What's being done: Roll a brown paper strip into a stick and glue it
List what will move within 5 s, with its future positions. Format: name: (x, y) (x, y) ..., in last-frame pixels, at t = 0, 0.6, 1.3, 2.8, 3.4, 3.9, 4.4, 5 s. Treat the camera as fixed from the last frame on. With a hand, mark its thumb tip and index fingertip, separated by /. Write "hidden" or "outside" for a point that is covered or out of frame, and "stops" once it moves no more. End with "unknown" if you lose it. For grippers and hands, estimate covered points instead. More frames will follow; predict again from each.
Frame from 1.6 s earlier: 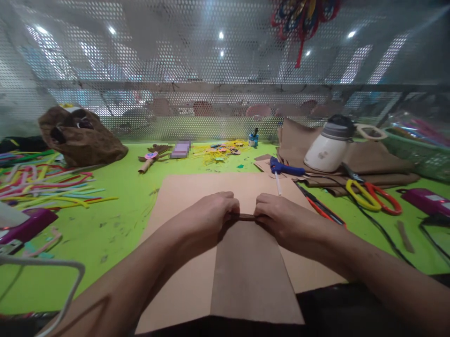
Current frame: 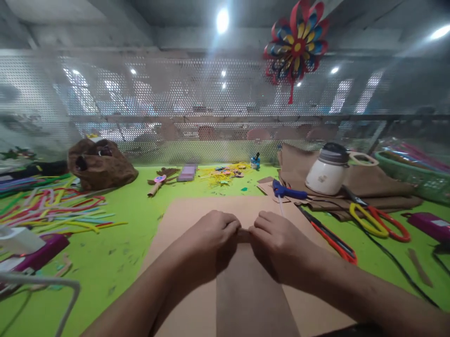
brown paper strip: (250, 286) (257, 285) (259, 280) (251, 285) (254, 288) (255, 275) (254, 272) (254, 268)
left hand: (240, 243)/(239, 249) (255, 235)/(248, 251) (255, 235)/(250, 248) (249, 242)/(245, 250) (245, 242)/(231, 249) (242, 229)/(240, 240) (243, 224)/(241, 232) (242, 223)/(239, 231)
right hand: (262, 253)/(259, 249) (256, 234)/(249, 234) (256, 230)/(260, 240) (256, 241)/(265, 256) (263, 246)/(270, 256) (267, 231)/(267, 233) stops

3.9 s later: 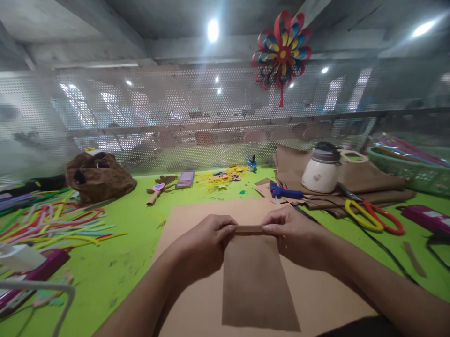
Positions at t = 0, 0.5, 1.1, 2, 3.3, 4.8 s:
brown paper strip: (255, 277) (254, 274) (253, 270) (248, 280) (258, 299) (263, 293)
left hand: (240, 232)/(239, 244) (241, 228)/(239, 235) (240, 226)/(238, 234) (246, 221)/(248, 230) (243, 246)/(242, 249) (238, 246)/(236, 251)
right hand: (264, 233)/(264, 235) (264, 234)/(264, 233) (263, 236)/(264, 235) (264, 244)/(255, 247) (252, 245)/(256, 253) (272, 244)/(270, 252)

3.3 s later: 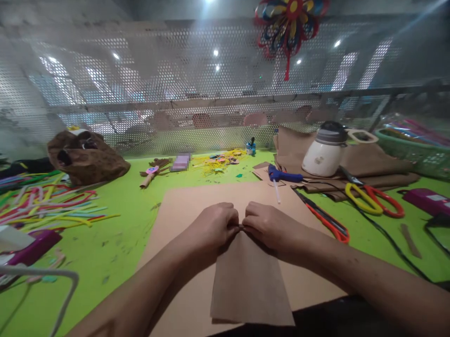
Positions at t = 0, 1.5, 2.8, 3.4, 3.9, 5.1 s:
brown paper strip: (249, 277) (254, 272) (243, 279) (252, 263) (252, 251) (253, 253)
left hand: (236, 228)/(235, 231) (231, 228)/(229, 233) (242, 225)/(232, 239) (246, 218)/(246, 224) (250, 218)/(251, 229) (249, 223)/(250, 237)
right hand: (245, 228)/(249, 235) (266, 226)/(263, 234) (249, 235)/(242, 232) (255, 215)/(248, 206) (255, 212)/(256, 216) (256, 217)/(257, 224)

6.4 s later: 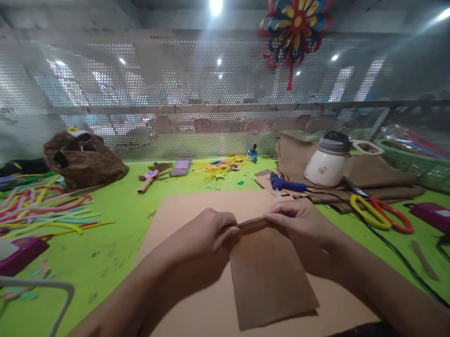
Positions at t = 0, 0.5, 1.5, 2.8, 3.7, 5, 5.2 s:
brown paper strip: (269, 271) (269, 267) (252, 292) (258, 289) (255, 288) (249, 268) (254, 271)
left hand: (239, 234)/(232, 249) (238, 224)/(231, 237) (249, 234)/(244, 245) (235, 256)/(240, 256) (232, 253)/(237, 253) (241, 229)/(238, 236) (248, 230)/(246, 238)
right hand: (266, 219)/(269, 227) (278, 208)/(266, 212) (254, 242)/(252, 252) (265, 250)/(264, 255) (267, 244)/(271, 252) (255, 228)/(248, 222) (250, 227)/(256, 236)

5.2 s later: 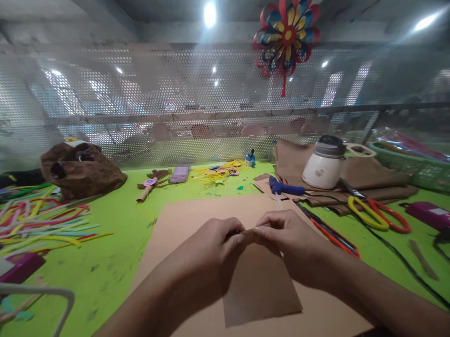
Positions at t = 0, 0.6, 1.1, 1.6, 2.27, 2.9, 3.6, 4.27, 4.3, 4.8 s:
brown paper strip: (259, 279) (257, 270) (261, 278) (263, 280) (268, 286) (248, 285) (254, 290) stops
left hand: (250, 236)/(248, 244) (255, 238)/(255, 243) (250, 240)/(253, 246) (244, 245)/(241, 254) (244, 241)/(240, 248) (258, 241)/(251, 252) (249, 246)/(240, 253) (246, 245)/(240, 251) (245, 244)/(240, 252) (235, 258)/(239, 256)
right hand: (252, 233)/(259, 243) (257, 236)/(254, 237) (258, 237)/(254, 244) (255, 236)/(259, 246) (270, 209)/(260, 220) (268, 257)/(259, 257) (250, 249)/(250, 252) (259, 252)/(259, 262) (259, 252)/(259, 262) (272, 252)/(275, 262)

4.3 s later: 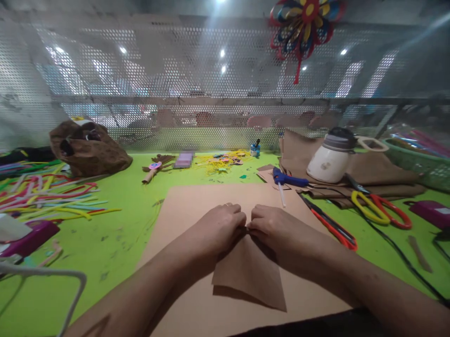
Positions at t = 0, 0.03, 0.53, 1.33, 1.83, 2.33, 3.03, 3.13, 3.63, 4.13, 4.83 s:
brown paper strip: (250, 268) (250, 268) (251, 266) (249, 268) (236, 263) (240, 258) (247, 257) (248, 259) (248, 258) (250, 256) (257, 260)
left hand: (245, 228)/(239, 234) (244, 227)/(239, 234) (234, 239)/(238, 237) (239, 233)/(239, 238) (240, 217)/(223, 233) (249, 223)/(242, 232) (243, 232)/(250, 232) (241, 233)/(246, 237) (248, 232)/(246, 239) (237, 229)/(233, 238) (241, 229)/(238, 238)
right hand: (257, 235)/(256, 244) (258, 235)/(257, 244) (270, 236)/(272, 245) (264, 235)/(267, 241) (253, 242)/(247, 233) (255, 220)/(246, 212) (261, 223)/(255, 228) (259, 225)/(255, 232) (254, 225)/(262, 243) (255, 224)/(263, 242) (259, 226)/(262, 235)

